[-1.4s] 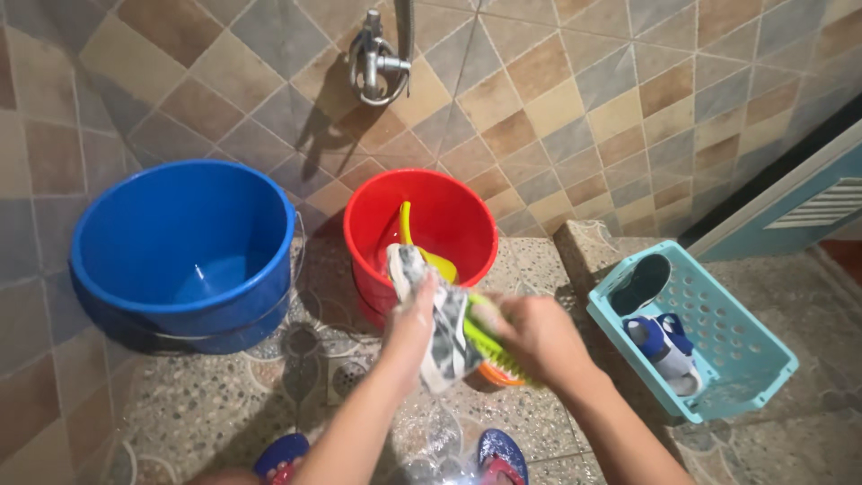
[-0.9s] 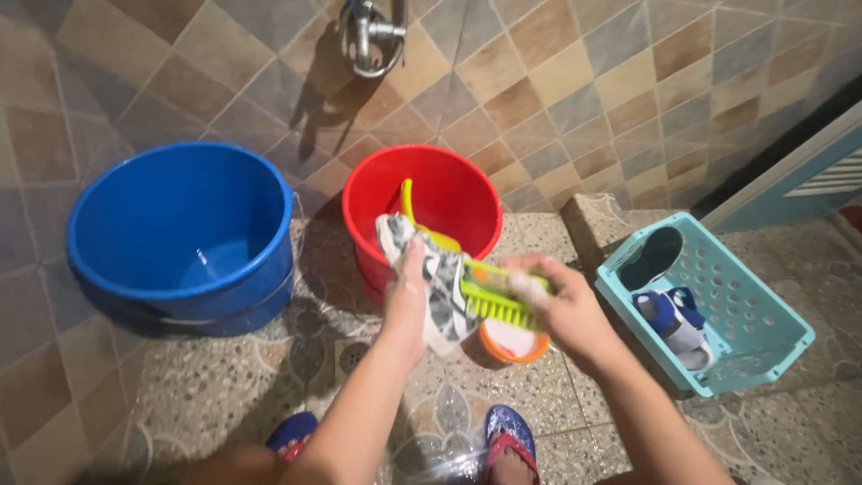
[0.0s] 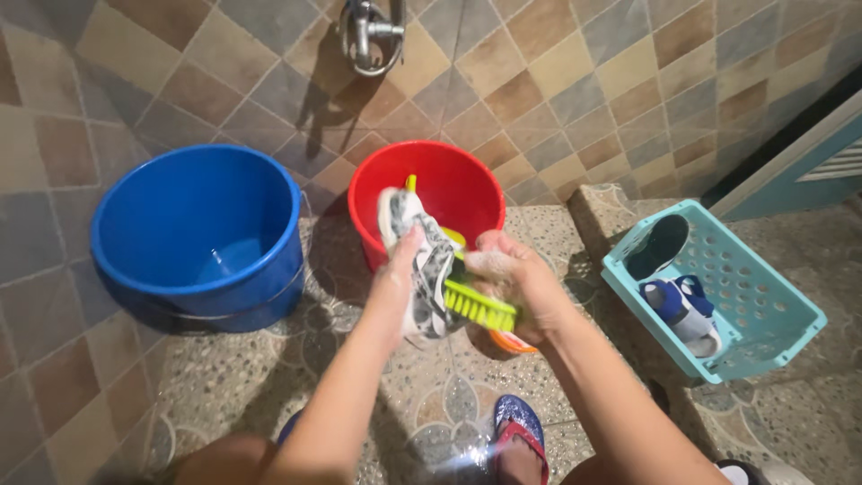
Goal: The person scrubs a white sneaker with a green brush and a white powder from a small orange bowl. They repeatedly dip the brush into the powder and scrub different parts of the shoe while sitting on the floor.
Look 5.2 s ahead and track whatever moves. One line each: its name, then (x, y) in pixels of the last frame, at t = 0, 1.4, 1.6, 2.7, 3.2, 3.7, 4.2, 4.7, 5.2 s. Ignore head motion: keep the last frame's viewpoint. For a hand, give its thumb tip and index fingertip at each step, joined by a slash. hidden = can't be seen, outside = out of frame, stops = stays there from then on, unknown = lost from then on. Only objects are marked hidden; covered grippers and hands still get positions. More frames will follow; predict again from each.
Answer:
white and gray sneaker: (423, 267) (420, 260) (420, 264) (312, 212) (350, 232) (403, 239) (443, 286) (432, 260) (384, 221)
green scrub brush: (478, 302) (482, 282) (487, 285) (545, 233) (420, 266) (454, 296) (447, 246) (428, 224) (430, 289)
left hand: (411, 229)/(441, 240) (411, 223)/(431, 225) (413, 229)/(436, 232) (290, 186)/(325, 181) (359, 201)/(354, 225) (373, 205)/(384, 201) (418, 234)/(458, 254) (394, 219)/(444, 231) (354, 195)/(415, 200)
right hand: (470, 258)/(482, 253) (494, 266)/(497, 247) (463, 274)/(468, 258) (572, 210)/(562, 197) (443, 250)/(442, 263) (444, 238)/(459, 255) (440, 224)/(450, 214) (409, 177)/(434, 190) (415, 212)/(426, 223)

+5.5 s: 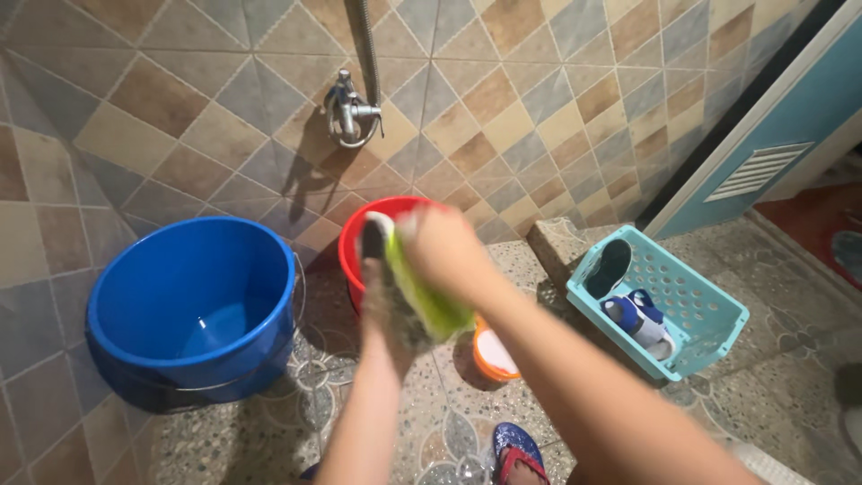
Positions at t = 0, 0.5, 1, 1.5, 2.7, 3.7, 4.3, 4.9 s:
white and gray sneaker: (388, 279) (388, 274) (398, 282) (402, 286) (424, 298) (397, 286) (418, 291) (443, 295)
green scrub brush: (428, 290) (436, 343) (452, 349) (453, 331) (442, 238) (443, 303) (467, 338) (458, 212)
left hand: (365, 262)/(407, 252) (362, 263)/(413, 254) (364, 268)/(406, 265) (377, 267)/(413, 262) (388, 259)/(416, 258) (380, 268)/(405, 260) (389, 262)/(410, 254) (416, 265)/(433, 263)
right hand: (408, 227)/(423, 238) (415, 281)/(423, 289) (432, 283)/(436, 288) (431, 268)/(442, 276) (437, 180)/(433, 193) (419, 248)/(431, 263) (451, 270)/(450, 271) (441, 145)/(455, 170)

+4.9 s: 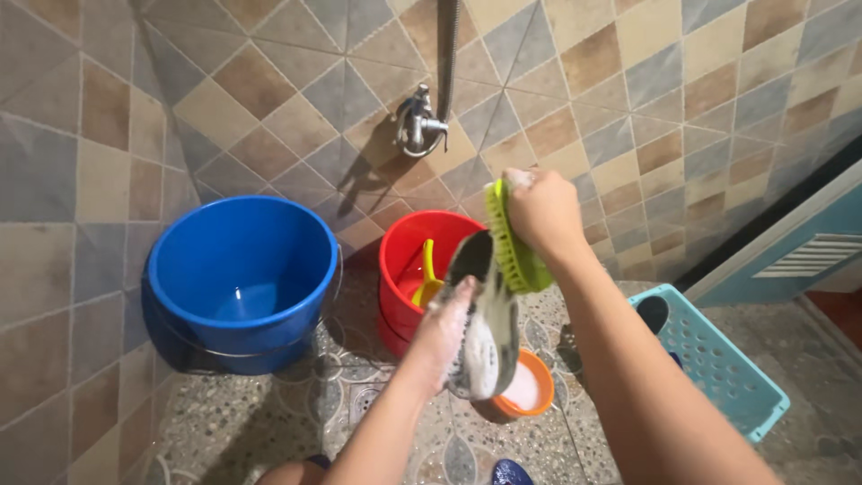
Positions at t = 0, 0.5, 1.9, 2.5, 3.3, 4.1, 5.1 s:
white and gray sneaker: (483, 317) (459, 298) (459, 347) (449, 345) (450, 342) (484, 353) (493, 309)
green scrub brush: (513, 240) (496, 289) (503, 314) (499, 322) (504, 314) (518, 328) (532, 336)
left hand: (465, 282)/(478, 284) (439, 262)/(475, 266) (434, 320)/(453, 317) (417, 327)/(442, 321) (427, 317)/(443, 322) (464, 314)/(485, 342) (503, 360)/(468, 285)
right hand: (512, 174)/(518, 199) (493, 225)/(488, 224) (518, 310)/(509, 319) (510, 316)/(501, 327) (515, 312)/(504, 317) (526, 315)/(520, 322) (543, 315)/(528, 315)

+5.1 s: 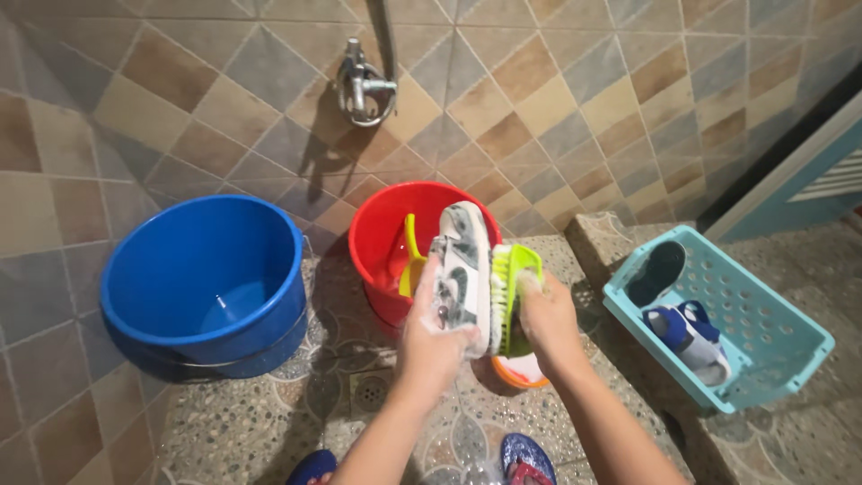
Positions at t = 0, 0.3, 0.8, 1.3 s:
white and gray sneaker: (462, 278) (462, 278) (481, 294) (490, 285)
green scrub brush: (513, 299) (514, 301) (525, 302) (545, 298)
left hand: (477, 331)/(434, 255) (473, 334)/(439, 269) (461, 312)/(452, 264) (455, 304)/(436, 252)
right hand: (522, 275)/(507, 277) (525, 274)/(506, 278) (533, 273)/(508, 274) (549, 260)/(515, 256)

